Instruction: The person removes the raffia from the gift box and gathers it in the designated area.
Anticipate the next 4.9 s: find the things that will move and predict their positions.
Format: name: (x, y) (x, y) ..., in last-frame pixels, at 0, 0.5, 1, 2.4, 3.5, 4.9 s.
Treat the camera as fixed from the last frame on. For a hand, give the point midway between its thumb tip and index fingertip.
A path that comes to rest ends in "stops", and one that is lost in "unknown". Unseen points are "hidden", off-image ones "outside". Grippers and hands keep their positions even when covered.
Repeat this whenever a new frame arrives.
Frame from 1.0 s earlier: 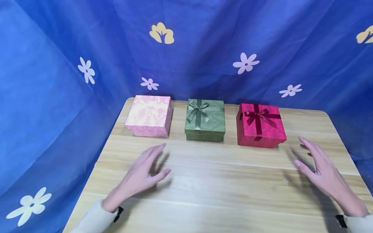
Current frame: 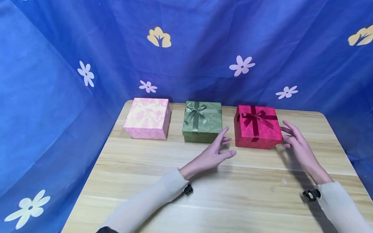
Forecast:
red gift box lid with ribbon: (259, 124) (260, 124) (259, 123) (269, 120) (280, 131) (268, 166)
left hand: (223, 138) (233, 119) (235, 114) (238, 113) (240, 128) (238, 161)
right hand: (275, 127) (271, 121) (268, 119) (282, 115) (287, 140) (283, 168)

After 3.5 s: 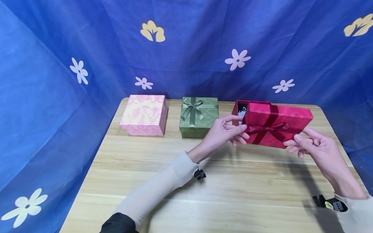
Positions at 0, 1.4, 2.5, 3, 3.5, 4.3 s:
red gift box lid with ribbon: (276, 125) (265, 160) (259, 160) stops
left hand: (237, 123) (235, 156) (232, 158) (231, 154) (230, 129) (237, 115)
right hand: (283, 133) (280, 162) (269, 161) (269, 156) (276, 134) (247, 106)

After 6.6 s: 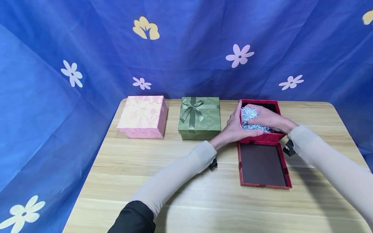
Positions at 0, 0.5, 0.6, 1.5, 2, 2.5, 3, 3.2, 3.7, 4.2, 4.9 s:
bunch of light blue raffia: (251, 119) (257, 115) (259, 113) (303, 92) (313, 97) (303, 109) (298, 110) stops
right hand: (236, 115) (242, 109) (244, 108) (289, 82) (302, 87) (297, 97) (295, 100) (294, 100) (295, 96) (299, 95) (277, 105)

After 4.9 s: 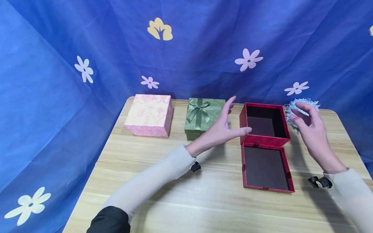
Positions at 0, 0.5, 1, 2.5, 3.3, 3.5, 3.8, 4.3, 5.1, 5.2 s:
left hand: (234, 110) (207, 106) (186, 106) (180, 109) (180, 103) (180, 100) (177, 99) (178, 109) (175, 114) (175, 114)
right hand: (284, 109) (258, 107) (229, 111) (215, 112) (216, 109) (216, 108) (218, 108) (220, 112) (220, 116) (221, 116)

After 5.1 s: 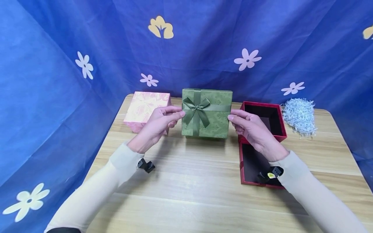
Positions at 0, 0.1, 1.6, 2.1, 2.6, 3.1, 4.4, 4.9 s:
green gift box lid with bow: (206, 113) (207, 113) (203, 152) (202, 155) stops
left hand: (175, 112) (175, 112) (171, 148) (172, 155) (174, 156) (172, 152) (181, 113) (185, 111)
right hand: (219, 114) (220, 114) (215, 154) (212, 158) (211, 160) (212, 157) (187, 105) (182, 113)

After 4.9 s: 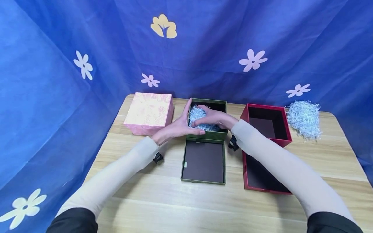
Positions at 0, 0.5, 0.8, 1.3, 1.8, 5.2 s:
bunch of light blue raffia: (199, 118) (196, 118) (197, 119) (202, 118) (210, 109) (312, 142)
right hand: (184, 115) (183, 118) (184, 119) (188, 110) (198, 96) (315, 129)

